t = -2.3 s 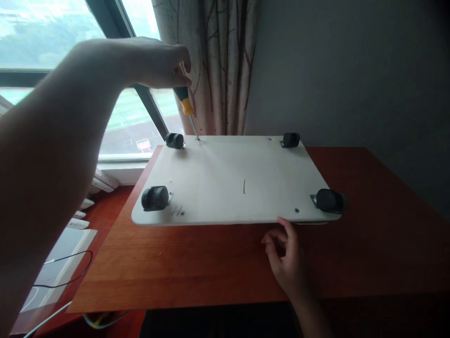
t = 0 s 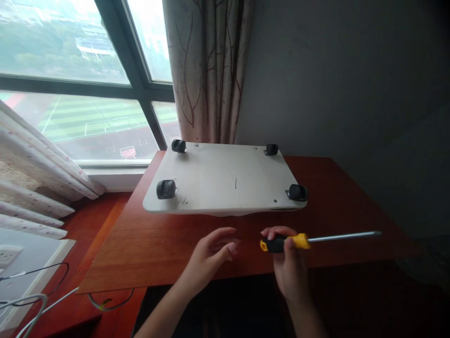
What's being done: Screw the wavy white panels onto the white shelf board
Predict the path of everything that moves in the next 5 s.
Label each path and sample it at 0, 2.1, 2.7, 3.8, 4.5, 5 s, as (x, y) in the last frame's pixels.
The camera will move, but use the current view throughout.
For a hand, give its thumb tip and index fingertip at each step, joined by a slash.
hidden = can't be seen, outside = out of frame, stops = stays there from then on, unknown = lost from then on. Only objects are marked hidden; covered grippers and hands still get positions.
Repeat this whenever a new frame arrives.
yellow and black screwdriver: (304, 241) (324, 161) (305, 166) (263, 178) (250, 179) (250, 179)
white shelf board with wavy panels and casters: (225, 177) (230, 145) (231, 180) stops
left hand: (237, 245)/(237, 233) (146, 152)/(142, 153) (168, 170)/(167, 176) (181, 178)/(179, 175) (191, 209)/(192, 204) (192, 210)/(192, 205)
right hand: (291, 238)/(277, 235) (306, 159)/(313, 159) (293, 168)/(299, 176) (260, 185)/(263, 184) (258, 201)/(256, 196) (260, 204)/(257, 201)

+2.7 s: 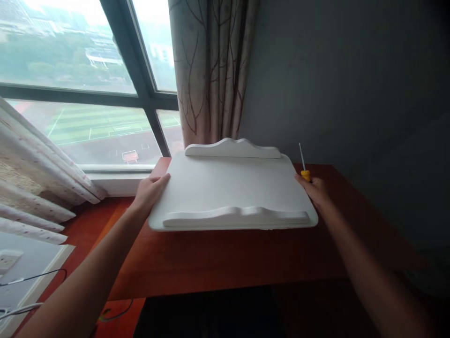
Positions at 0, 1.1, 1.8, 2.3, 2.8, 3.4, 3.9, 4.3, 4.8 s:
yellow and black screwdriver: (306, 175) (264, 186) (252, 188) (252, 188) (252, 188) (243, 184) (293, 178) stops
white shelf board with wavy panels and casters: (233, 188) (233, 191) (233, 192) (233, 193) (232, 191) (231, 191) (241, 192) (272, 185) (288, 182)
left hand: (172, 177)/(169, 183) (184, 186)/(182, 182) (194, 218)/(194, 212) (194, 219)/(194, 213) (167, 208)/(168, 199) (168, 209)/(166, 199) (177, 208)/(173, 197) (217, 197)/(216, 190) (237, 193)/(235, 187)
right hand: (295, 176)/(301, 184) (261, 193)/(264, 192) (260, 211)/(257, 204) (262, 214)/(259, 210) (281, 192)/(277, 181) (265, 189)/(261, 182) (273, 214)/(268, 203) (308, 200)/(303, 190) (325, 195)/(320, 187)

